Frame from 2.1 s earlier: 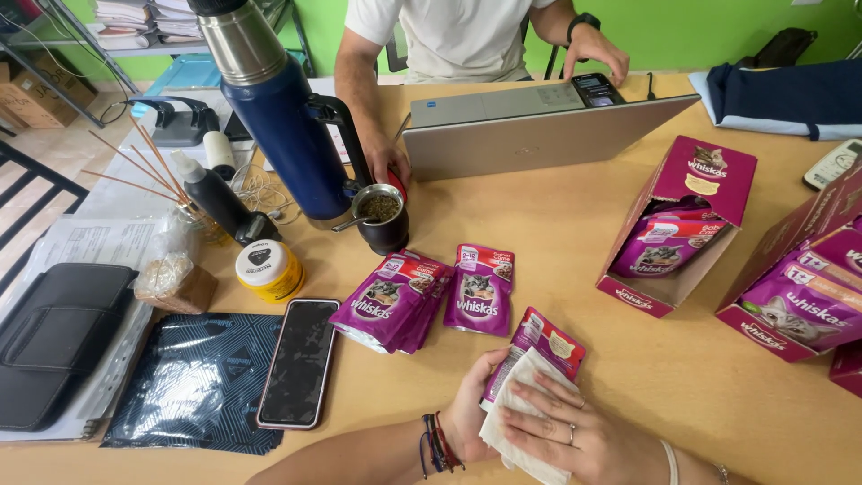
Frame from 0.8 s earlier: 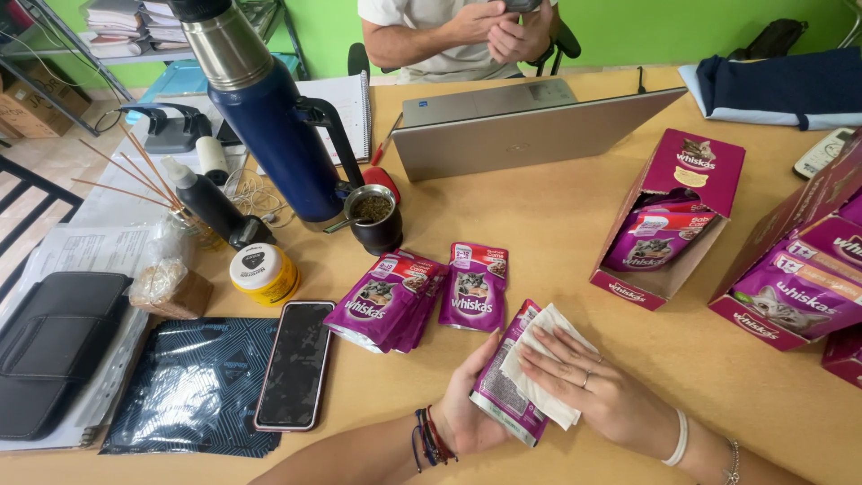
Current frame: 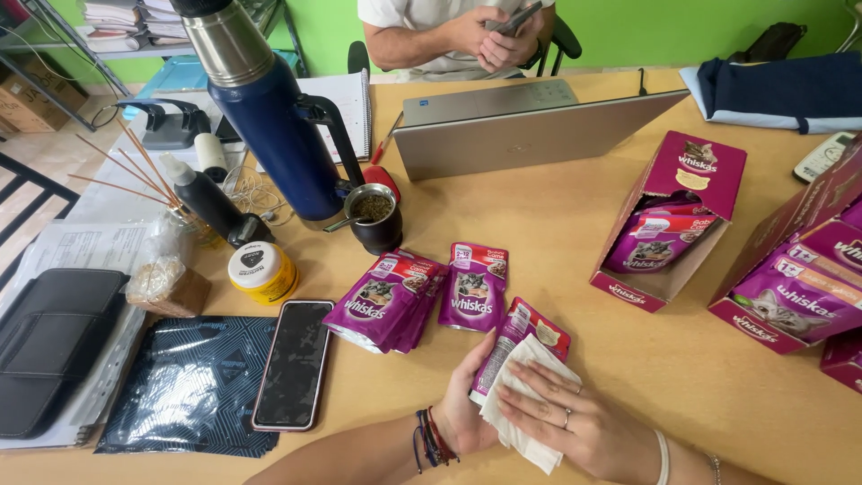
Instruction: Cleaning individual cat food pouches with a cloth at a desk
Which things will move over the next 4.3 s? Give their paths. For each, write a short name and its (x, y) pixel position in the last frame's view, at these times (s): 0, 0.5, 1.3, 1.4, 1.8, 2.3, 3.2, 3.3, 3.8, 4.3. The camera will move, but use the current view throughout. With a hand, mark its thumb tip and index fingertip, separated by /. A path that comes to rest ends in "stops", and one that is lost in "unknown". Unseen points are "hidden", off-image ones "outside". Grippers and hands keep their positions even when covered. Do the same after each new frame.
white cloth: (528, 401) (529, 393) (541, 376) (540, 381) (525, 407) (532, 401) (551, 389) (550, 393) (544, 400) (539, 401)
purple Whiskas pouch: (520, 356) (542, 365) (524, 374) (521, 367) (516, 352) (541, 364) (501, 274) (495, 274) (482, 276) (476, 281)
left hand: (496, 336)/(548, 350) (505, 343)/(562, 364) (499, 333)/(559, 347) (497, 332)/(553, 343) (492, 328)/(558, 357) (513, 340)/(566, 371) (525, 311)/(521, 236) (521, 298)/(513, 234) (515, 293)/(493, 249) (520, 298)/(479, 264)
right hand: (535, 435)/(503, 411) (534, 421)/(503, 401) (552, 400)/(517, 375) (552, 405)/(516, 381) (536, 449)/(500, 413) (542, 429)/(510, 408) (581, 398)/(538, 380) (573, 405)/(535, 385) (562, 411)/(526, 392) (556, 415)/(520, 398)

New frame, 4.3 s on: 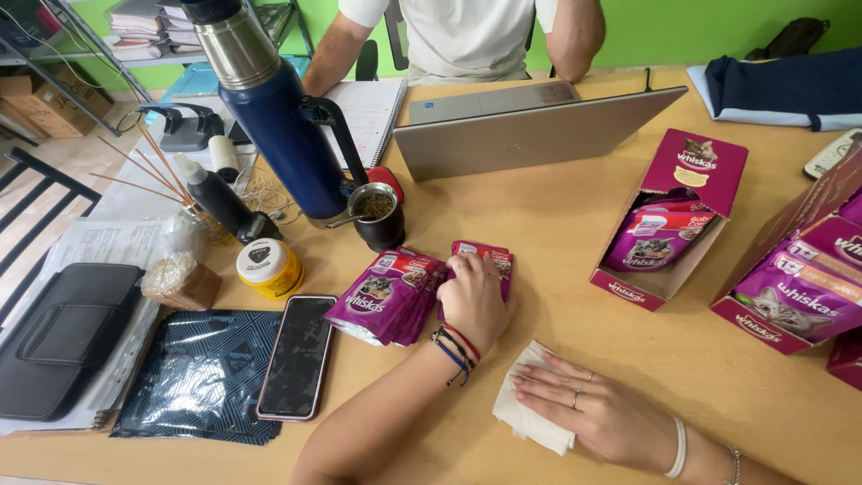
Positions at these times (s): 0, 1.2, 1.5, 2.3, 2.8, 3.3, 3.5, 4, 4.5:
white cloth: (536, 397) (534, 401) (534, 400) (533, 405) (535, 404) (533, 404) (532, 404) (574, 443) (578, 374)
purple Whiskas pouch: (656, 240) (656, 240) (656, 240) (656, 240) (662, 245) (663, 250) (659, 246) (558, 291) (546, 327)
left hand: (522, 297)/(482, 263) (526, 302)/(499, 256) (522, 295)/(497, 253) (650, 253)/(654, 209) (655, 233)/(640, 207) (658, 234)/(640, 227) (649, 221)/(628, 224) (537, 258)/(520, 268) (521, 297)/(509, 298)
right hand: (552, 412)/(517, 394) (548, 414)/(512, 401) (549, 414)/(513, 401) (543, 421)/(509, 412) (544, 420)/(511, 410) (544, 419)/(512, 411) (543, 421)/(510, 412) (580, 452)/(543, 405) (589, 354)/(561, 344)

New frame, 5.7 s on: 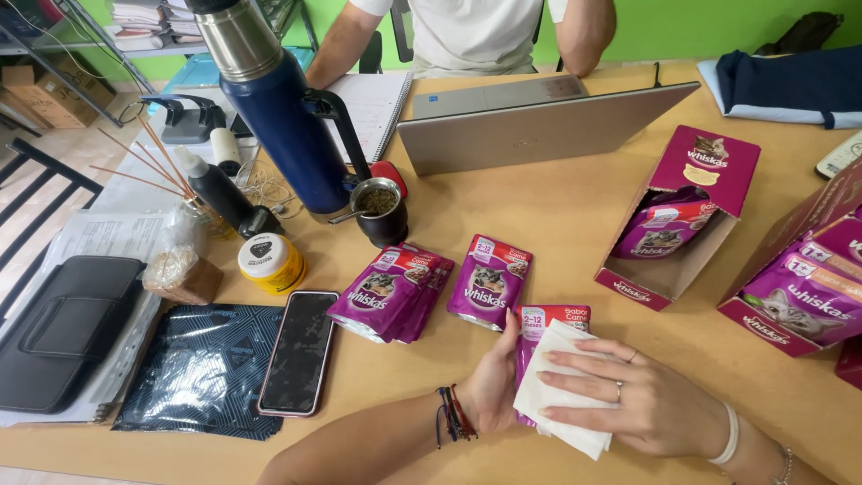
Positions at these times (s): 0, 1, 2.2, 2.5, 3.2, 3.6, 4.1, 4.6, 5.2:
white cloth: (567, 388) (556, 364) (558, 393) (547, 406) (548, 385) (559, 357) (569, 387) (554, 428) (546, 417)
purple Whiskas pouch: (552, 366) (562, 384) (557, 378) (556, 378) (563, 388) (560, 388) (552, 369) (553, 368) (561, 377)
left hand: (515, 311)/(584, 336) (512, 310)/(593, 343) (520, 317)/(590, 351) (523, 319)/(587, 363) (519, 316)/(590, 364) (517, 314)/(598, 344) (520, 314)/(586, 347) (526, 314)/(591, 355) (526, 320)/(595, 369)
right hand: (588, 418)/(545, 416) (572, 386)/(533, 382) (574, 420)/(537, 406) (561, 438)/(522, 432) (558, 406)/(520, 401) (577, 375)/(539, 360) (582, 413)/(538, 398) (565, 483)/(519, 445) (558, 432)/(521, 419)

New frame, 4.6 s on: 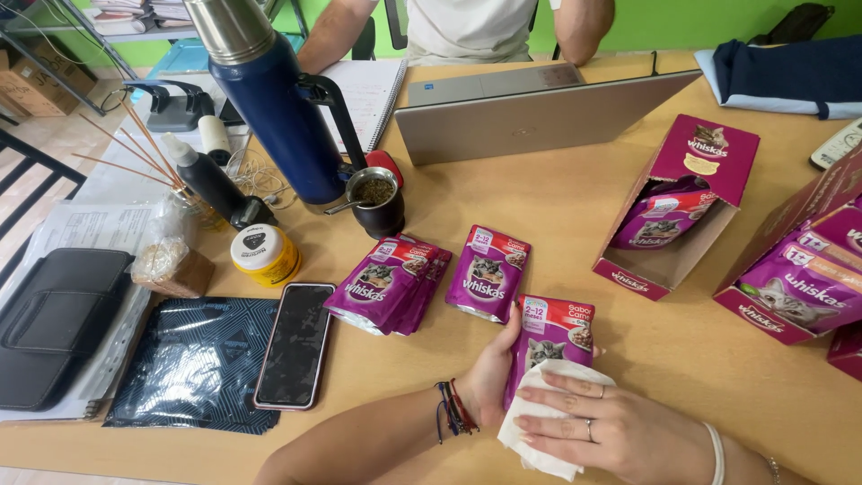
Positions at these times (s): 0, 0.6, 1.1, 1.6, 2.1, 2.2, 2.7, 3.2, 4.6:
white cloth: (552, 418) (545, 407) (559, 376) (638, 301) (555, 375) (553, 377) (565, 369) (555, 389) (561, 347)
purple Whiskas pouch: (550, 358) (558, 366) (563, 377) (564, 379) (532, 365) (532, 371) (532, 381) (543, 369) (550, 381)
left hand: (523, 304)/(587, 344) (523, 310)/(591, 359) (523, 315)/(596, 346) (559, 340)/(573, 349) (536, 330)/(549, 375) (538, 328)/(553, 377) (531, 336)/(560, 362) (527, 325)/(574, 351) (526, 321)/(582, 345)
right hand: (564, 472)/(518, 435) (556, 421)/(519, 410) (579, 379)/(543, 364) (674, 311)/(653, 274) (564, 433)/(533, 423) (552, 431)/(523, 422) (562, 404)/(529, 383) (546, 424)/(514, 405) (569, 364)/(536, 338)

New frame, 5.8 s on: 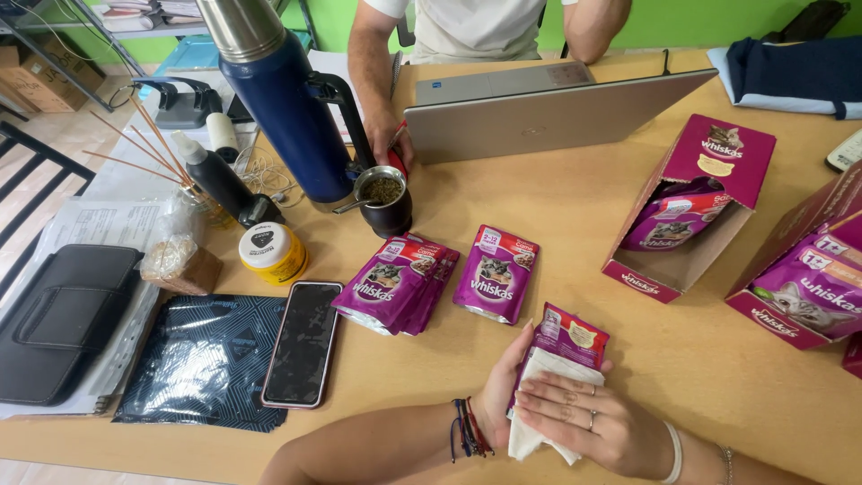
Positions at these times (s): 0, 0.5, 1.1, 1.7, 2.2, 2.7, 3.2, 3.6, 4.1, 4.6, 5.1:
white cloth: (552, 404) (551, 382) (580, 348) (579, 377) (560, 398) (558, 392) (584, 344) (604, 338) (589, 355) (581, 355) (571, 361)
purple Whiskas pouch: (559, 369) (567, 388) (565, 386) (546, 346) (546, 346) (571, 376) (567, 377) (557, 333) (512, 258) (497, 269) (491, 272)
left hand: (534, 326)/(603, 364) (535, 325)/(598, 373) (551, 328)/(604, 348) (519, 302)/(578, 318) (520, 303)/(583, 321) (545, 325)/(598, 360) (556, 319)/(611, 340) (570, 308)/(597, 286) (543, 257)/(523, 206) (537, 275)/(503, 240) (590, 272)/(574, 225)
right hand: (552, 428)/(522, 413) (562, 401)/(532, 383) (577, 380)/(555, 345) (586, 403)/(553, 375) (562, 419)/(537, 397) (567, 410)/(537, 389) (602, 368)/(567, 342) (632, 352)/(592, 332) (612, 353)/(576, 343) (599, 363)/(570, 344) (594, 365)/(561, 352)

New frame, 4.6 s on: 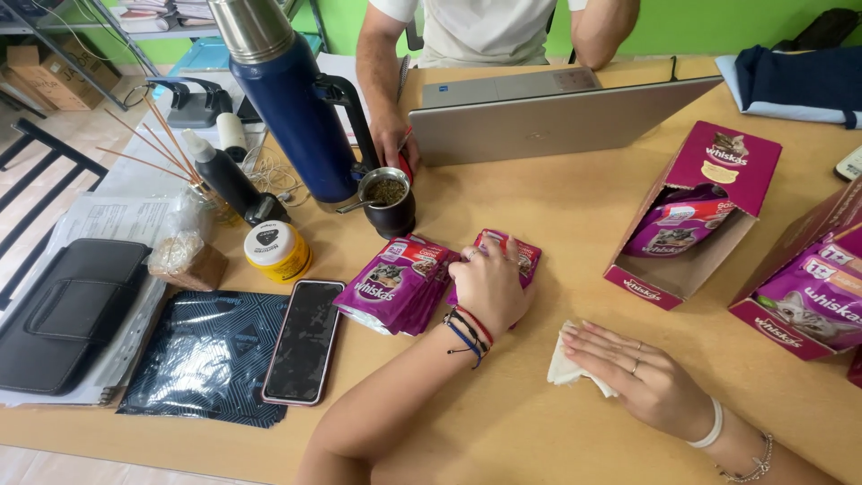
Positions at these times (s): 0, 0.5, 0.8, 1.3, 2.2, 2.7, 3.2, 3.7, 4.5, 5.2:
white cloth: (579, 360) (570, 365) (568, 365) (566, 366) (567, 364) (613, 312) (617, 310) (658, 344) (563, 387) (560, 352)
purple Whiskas pouch: (675, 229) (675, 229) (675, 229) (688, 226) (668, 235) (657, 248) (631, 213) (541, 326) (562, 353) (571, 372)
left hand: (539, 279)/(506, 244) (591, 277)/(576, 230) (654, 251)/(658, 199) (676, 233)/(665, 224) (643, 241)/(633, 239) (629, 247)/(620, 247) (602, 206)/(589, 216) (505, 294)/(564, 291) (530, 308)/(590, 338) (528, 309)/(612, 346)
right hand: (597, 368)/(569, 349) (592, 370)/(560, 356) (594, 363)/(558, 355) (591, 362)/(557, 354) (597, 360)/(556, 356) (633, 325)/(613, 301) (634, 315)/(619, 297) (676, 353)/(661, 325) (562, 410)/(533, 396) (570, 371)/(542, 353)

